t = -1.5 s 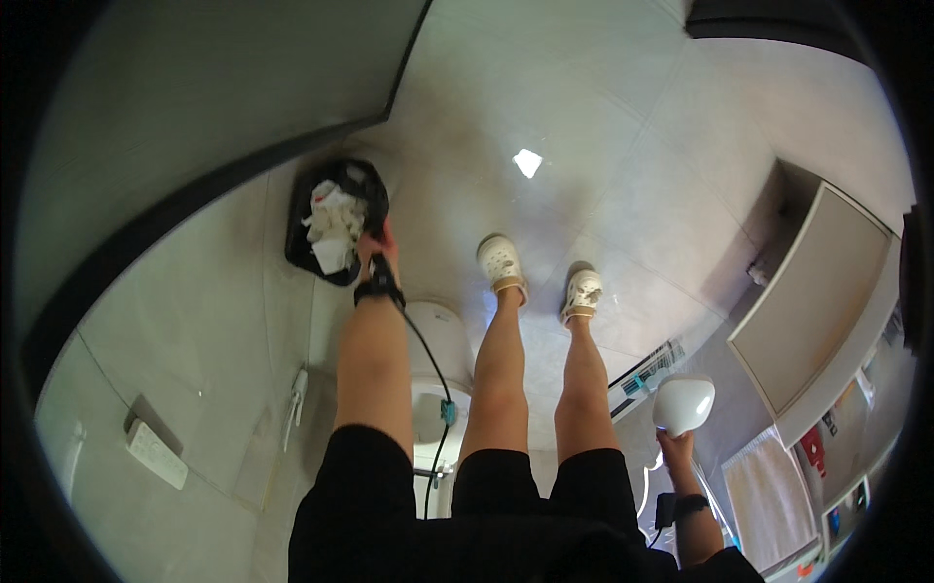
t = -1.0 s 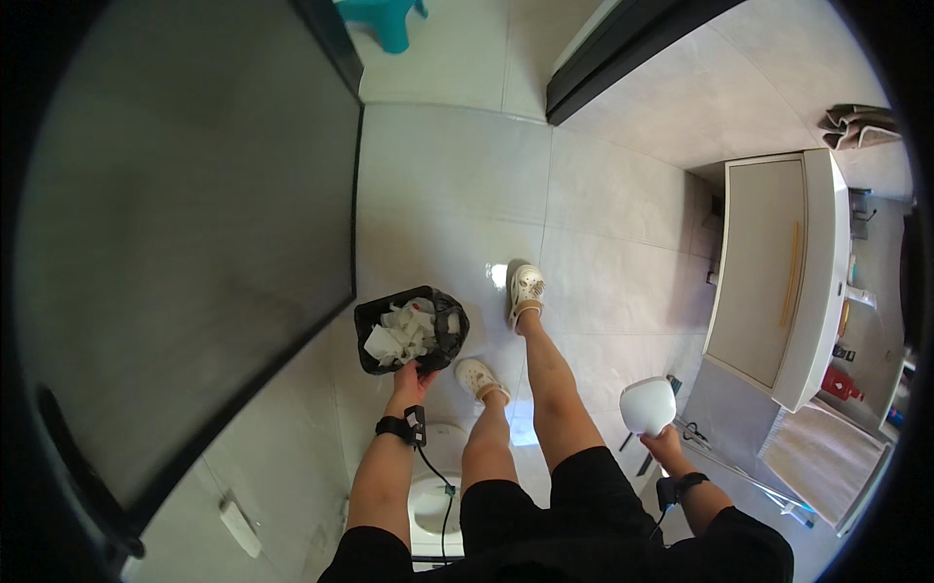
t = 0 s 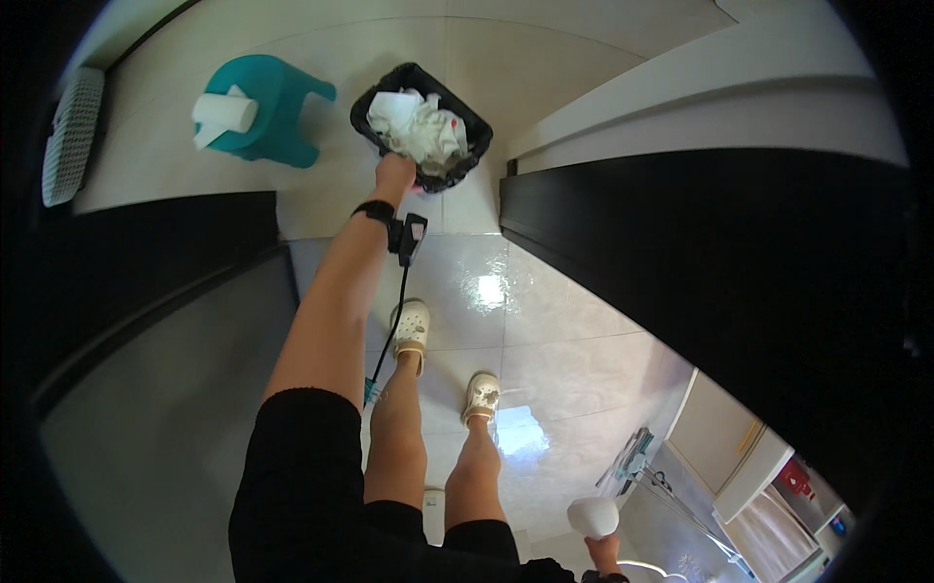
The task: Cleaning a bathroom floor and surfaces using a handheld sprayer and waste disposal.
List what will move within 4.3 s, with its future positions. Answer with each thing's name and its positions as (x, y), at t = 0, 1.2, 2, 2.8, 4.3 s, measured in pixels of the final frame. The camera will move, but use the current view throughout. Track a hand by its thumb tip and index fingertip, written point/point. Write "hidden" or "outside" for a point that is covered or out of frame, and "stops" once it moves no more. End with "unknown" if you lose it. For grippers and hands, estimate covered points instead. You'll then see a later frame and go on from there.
trash bin with black liner: (422, 128) (547, 67) hidden hidden hidden
white handheld shower head: (593, 516) (633, 491) (639, 543) (669, 575) outside
left hand: (409, 147)/(405, 158) (367, 491)/(369, 494) outside outside outside
right hand: (583, 539)/(592, 528) (625, 503)/(629, 494) (622, 551)/(620, 549) (653, 575)/(653, 571) outside

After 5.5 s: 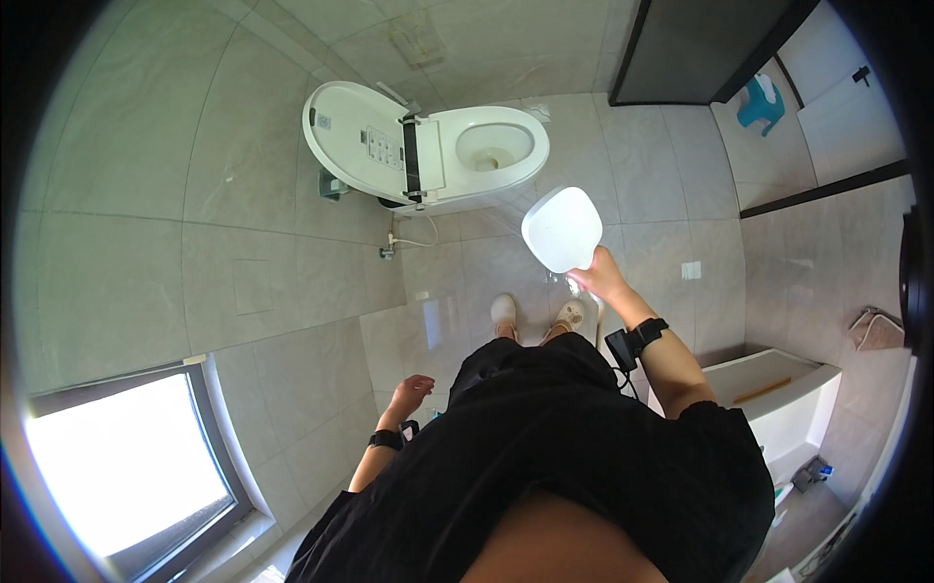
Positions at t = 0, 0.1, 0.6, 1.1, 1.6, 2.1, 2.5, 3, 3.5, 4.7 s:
white handheld shower head: (562, 229) (559, 228) (574, 224) (555, 205) (591, 196) (615, 221) (669, 195) (663, 169) (648, 136) (547, 66)
left hand: (431, 380)/(432, 379) (430, 379)/(431, 378) (432, 375)/(433, 374) (431, 377)/(433, 375) (427, 377)/(429, 376) (431, 371)/(434, 370) (435, 368)/(436, 368) (439, 365)/(441, 365) (425, 334)/(425, 334) (371, 252)/(376, 256)
right hand: (566, 266)/(564, 260) (566, 263)/(564, 257) (573, 265)/(571, 260) (561, 244)/(559, 240) (581, 246)/(575, 231) (617, 264)/(616, 265) (653, 236)/(649, 237) (649, 212)/(648, 214) (632, 174)/(631, 179) (540, 94)/(541, 98)

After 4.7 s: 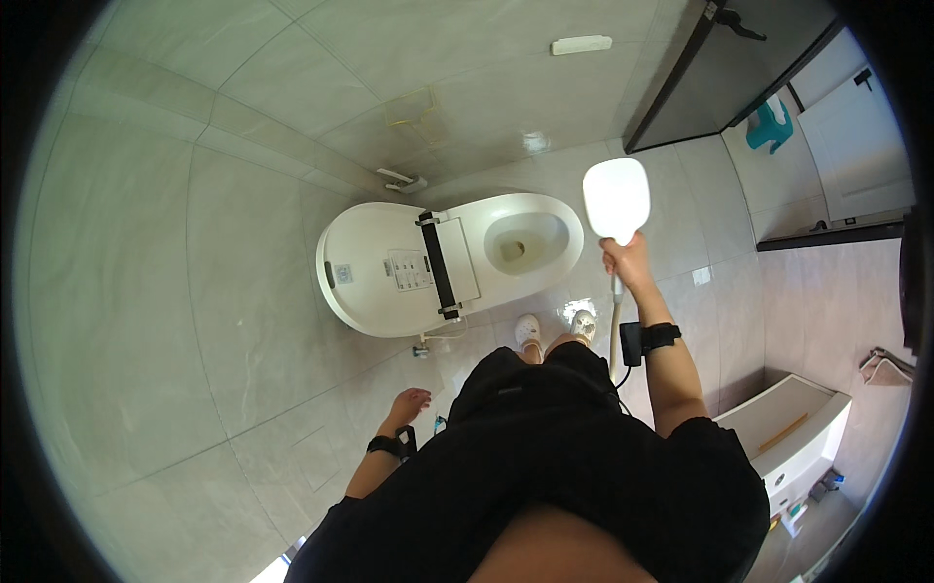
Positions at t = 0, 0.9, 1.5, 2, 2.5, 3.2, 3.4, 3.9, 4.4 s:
white handheld shower head: (616, 198) (684, 318) (577, 419) (523, 446) (541, 462) (591, 456) (542, 465) (512, 476) (596, 439)
left hand: (426, 389)/(430, 390) (472, 439)/(473, 437) (427, 483)/(429, 479) (435, 514)/(438, 511) (450, 524)/(452, 521) (467, 534)/(468, 530) (471, 543)/(472, 538) (477, 553)/(478, 549) (442, 522)/(444, 518)
right hand: (610, 237)/(611, 243) (668, 353)/(671, 356) (575, 443)/(577, 440) (527, 468)/(527, 461) (553, 483)/(552, 480) (586, 478)/(590, 477) (551, 485)/(552, 482) (532, 493)/(529, 490) (593, 464)/(595, 463)

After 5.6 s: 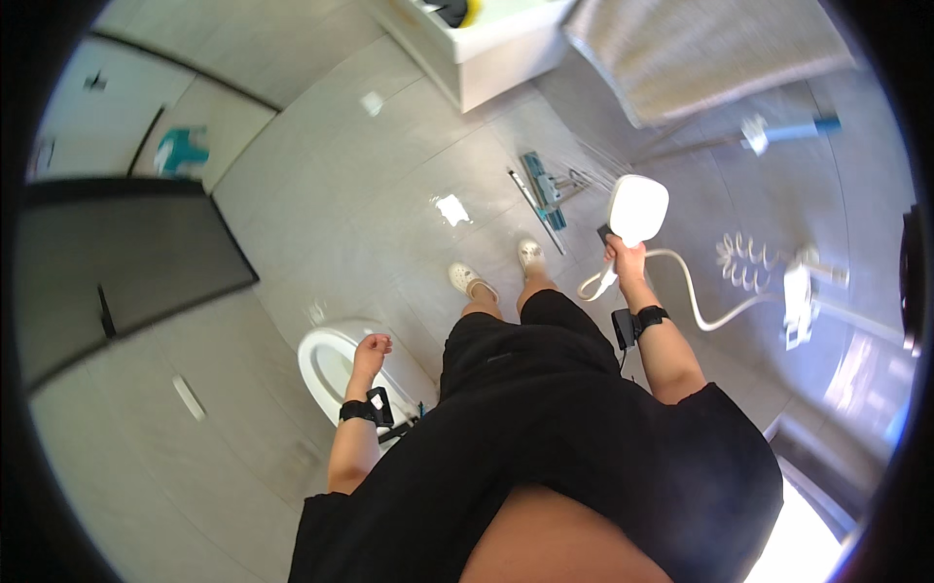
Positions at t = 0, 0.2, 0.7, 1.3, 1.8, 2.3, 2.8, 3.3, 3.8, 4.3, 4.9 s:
white handheld shower head: (638, 208) (635, 229) (639, 256) (691, 400) (749, 450) (756, 471) (663, 539) (715, 508) (706, 575) (791, 512) (839, 441)
left hand: (387, 334)/(391, 335) (406, 302)/(409, 301) (454, 316)/(451, 312) (510, 318)/(505, 312) (571, 259)/(568, 258) (583, 240)/(580, 242) (593, 246)/(589, 247) (588, 241)/(584, 243) (569, 235)/(564, 237) (617, 266)/(612, 267) (569, 241)/(564, 244)
right hand: (605, 233)/(609, 236) (603, 246)/(605, 247) (624, 291)/(618, 288) (670, 401)/(666, 402) (736, 443)/(735, 442) (734, 473)/(738, 473) (657, 519)/(654, 520) (699, 501)/(700, 505) (703, 547)/(697, 542) (788, 491)/(783, 490) (827, 445)/(822, 446)

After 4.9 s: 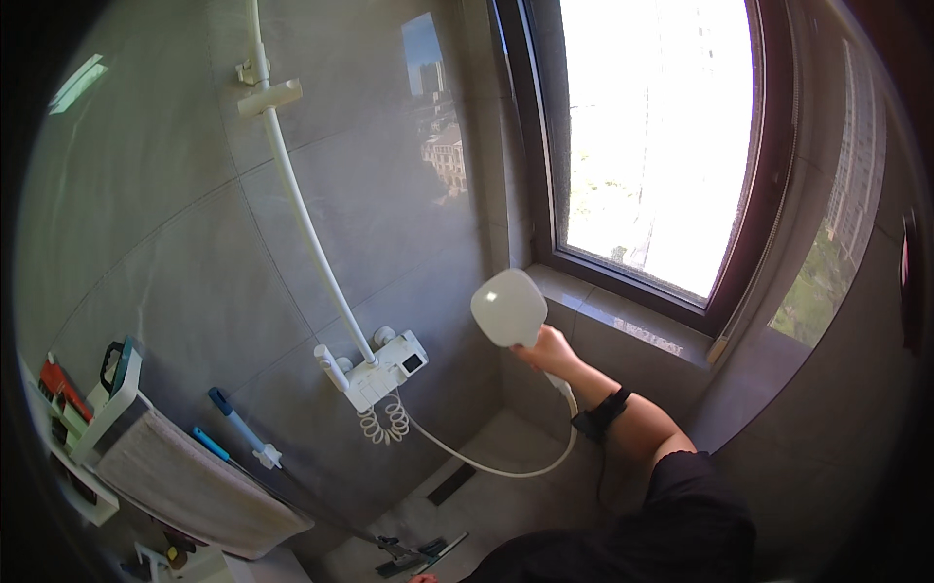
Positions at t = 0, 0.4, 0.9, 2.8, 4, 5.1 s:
white handheld shower head: (509, 308) (526, 104) (518, 281) (514, 430) outside outside
left hand: (431, 574)/(434, 577) (431, 568)/(434, 568) (433, 579)/(436, 579) outside outside outside
right hand: (515, 329)/(520, 327) (513, 119)/(532, 138) (535, 340)/(538, 340) (535, 451)/(535, 450) outside outside

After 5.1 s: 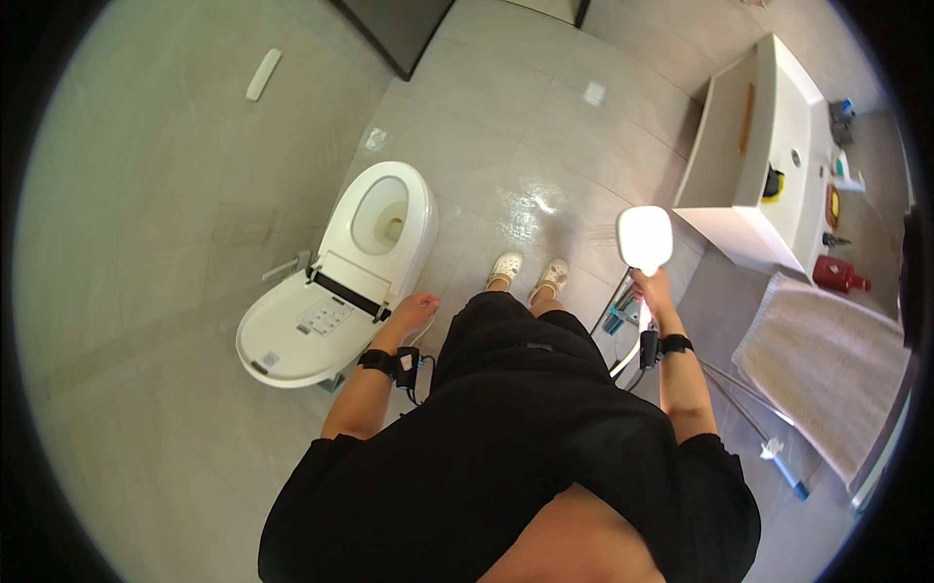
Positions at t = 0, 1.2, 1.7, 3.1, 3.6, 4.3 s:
white handheld shower head: (645, 238) (464, 172) (494, 185) (484, 218) (480, 276) (485, 324)
white toilet lid: (304, 328) (304, 328) (296, 332) (389, 238) stops
left hand: (440, 300)/(440, 299) (388, 367)/(380, 367) (283, 356)/(279, 365) (472, 388)/(470, 384) (533, 449)/(530, 445) (626, 481)/(620, 475)
right hand: (638, 270)/(641, 277) (501, 200)/(506, 202) (518, 220)/(524, 222) (510, 250)/(518, 253) (515, 303)/(519, 304) (531, 335)/(530, 329)

